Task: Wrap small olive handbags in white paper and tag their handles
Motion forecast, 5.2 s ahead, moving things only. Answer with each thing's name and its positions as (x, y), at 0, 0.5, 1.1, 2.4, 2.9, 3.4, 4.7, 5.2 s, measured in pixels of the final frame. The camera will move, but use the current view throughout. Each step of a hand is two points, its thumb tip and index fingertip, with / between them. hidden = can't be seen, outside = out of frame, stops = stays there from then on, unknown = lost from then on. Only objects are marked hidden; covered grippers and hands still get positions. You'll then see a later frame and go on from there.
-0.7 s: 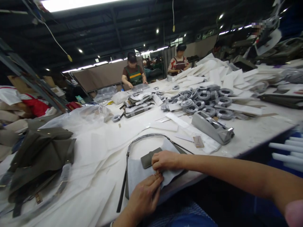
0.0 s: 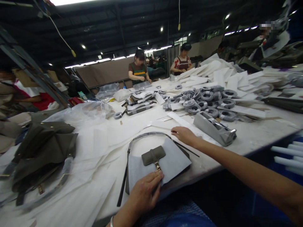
white rectangular foam pad: (166, 125) (166, 125) (158, 126) (156, 167) (156, 169) (156, 168) hidden hidden
white foam tube: hidden hidden hidden hidden hidden hidden outside (255, 159)
left hand: (159, 188)/(166, 176) (158, 188)/(165, 176) (159, 188)/(165, 175) (159, 192)/(165, 180) (166, 180)/(163, 164) (155, 181)/(164, 165) unknown
right hand: (172, 138)/(171, 137) (182, 131)/(179, 128) (166, 130)/(161, 129) (171, 171)/(156, 169) (172, 172)/(163, 170) (197, 164)/(192, 159) outside/(291, 156) (258, 170)/(252, 155)

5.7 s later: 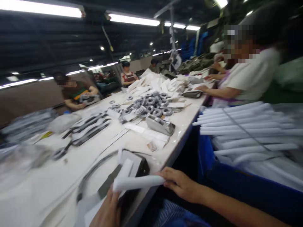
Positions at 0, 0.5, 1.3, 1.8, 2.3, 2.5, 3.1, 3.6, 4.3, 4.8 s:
small olive handbag with white paper cover: (118, 184) (117, 191) (112, 190) (114, 192) (116, 188) (115, 189) (113, 190) (116, 189) (114, 193) (108, 197)
white rectangular foam pad: (118, 183) (113, 188) (113, 191) (115, 191) (114, 190) (114, 190) (114, 191) (115, 190) (112, 195) (105, 200)
white foam tube: (140, 182) (137, 207) hidden hidden hidden hidden hidden hidden hidden hidden
left hand: (113, 204)/(120, 182) (114, 209)/(117, 183) (117, 210)/(120, 186) (122, 203)/(122, 185) (120, 207)/(121, 185) (121, 207)/(121, 184) (120, 206)/(123, 183) (131, 192)/(128, 178) (124, 198)/(128, 177) (123, 198)/(121, 181)
right hand: (164, 187)/(156, 181) (148, 190)/(139, 192) (136, 182)/(123, 185) (138, 181)/(126, 181) (145, 171)/(144, 163) (143, 169)/(143, 165) (142, 169)/(135, 160) (139, 177)/(126, 181) (139, 171)/(139, 169) (132, 168)/(135, 166)

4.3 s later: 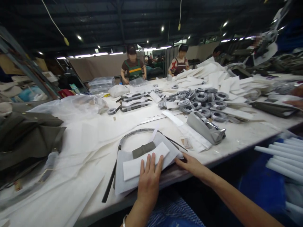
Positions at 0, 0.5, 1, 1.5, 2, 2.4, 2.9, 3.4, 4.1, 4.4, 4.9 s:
small olive handbag with white paper cover: (147, 160) (144, 160) (143, 161) (138, 163) (139, 162) (144, 160) (148, 159) (147, 159) (147, 160) (144, 159) (144, 157)
white rectangular foam pad: (146, 161) (142, 161) (140, 161) (133, 164) (134, 162) (140, 159) (148, 159) (149, 160) (147, 160) (143, 157) (141, 156)
long white paper strip: (184, 128) (184, 128) (185, 130) (185, 133) (175, 178) (177, 186) (191, 173) (191, 173) (191, 173) (191, 173) (190, 180)
small white paper slip: (154, 135) (154, 135) (154, 135) (154, 135) (154, 135) (154, 135) (154, 135) (154, 135) (169, 116) hidden hidden
left hand: (154, 170)/(162, 156) (154, 169)/(157, 156) (148, 170)/(155, 157) (144, 168)/(146, 153) (143, 169)/(147, 153) (148, 167)/(154, 155) (159, 167)/(163, 158) (160, 166)/(163, 159) (159, 168)/(163, 158) (152, 164)/(157, 153) (149, 165)/(155, 149)
right hand: (175, 158)/(172, 156) (172, 152)/(170, 151) (197, 145)/(197, 134) (193, 136)/(193, 137) (174, 164)/(171, 155) (163, 165)/(158, 159) (181, 139)/(178, 136) (148, 135)/(152, 137) (173, 116)/(177, 117) (187, 150)/(187, 149) (179, 164)/(175, 153)

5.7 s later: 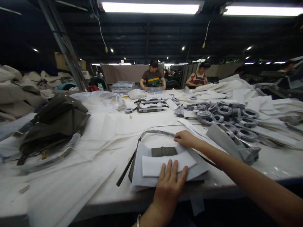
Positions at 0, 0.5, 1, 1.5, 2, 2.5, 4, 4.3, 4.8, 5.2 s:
long white paper strip: (197, 201) (197, 201) (197, 201) (182, 136) (187, 159) (189, 168) (190, 165) (193, 172) (196, 199) (194, 177)
left hand: (182, 177)/(187, 167) (183, 177)/(187, 168) (182, 177)/(187, 167) (179, 175)/(186, 166) (178, 174)/(184, 164) (187, 179)/(194, 167) (191, 184)/(195, 173) (189, 184)/(195, 172) (184, 181)/(195, 172) (183, 181)/(195, 171)
right hand: (175, 140)/(175, 140) (172, 141)/(174, 141) (171, 137)/(174, 138) (183, 138)/(181, 138) (201, 171)/(190, 166) (205, 180)/(193, 172) (198, 169)/(191, 163) (206, 200)/(198, 191) (211, 210)/(203, 208) (211, 189)/(207, 179)

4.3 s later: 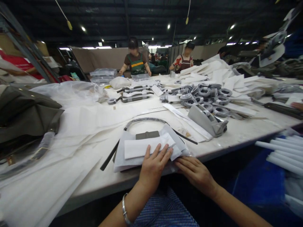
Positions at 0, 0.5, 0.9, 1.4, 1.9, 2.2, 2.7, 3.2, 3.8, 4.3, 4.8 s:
long white paper strip: (174, 150) (176, 171) (173, 154) (171, 152) (170, 152) (170, 153) (173, 153) (174, 167) (173, 153) (169, 146) (168, 145)
right hand: (183, 170)/(176, 165) (185, 177)/(179, 176) (185, 161)/(181, 154) (181, 155)/(175, 154) (181, 158)/(175, 156) (182, 160)/(175, 157) (192, 170)/(182, 165) (184, 169)/(175, 167) (182, 162)/(174, 162) (171, 146)/(171, 149) (169, 146)/(170, 146)

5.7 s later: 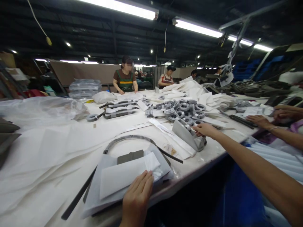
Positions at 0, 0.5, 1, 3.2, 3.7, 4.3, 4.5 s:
piece of clear tape: (193, 129) (193, 130) (214, 138) hidden hidden (156, 174) (153, 172)
right hand: (192, 128)/(196, 132) (189, 125)/(194, 128) (213, 135)/(214, 139) unknown

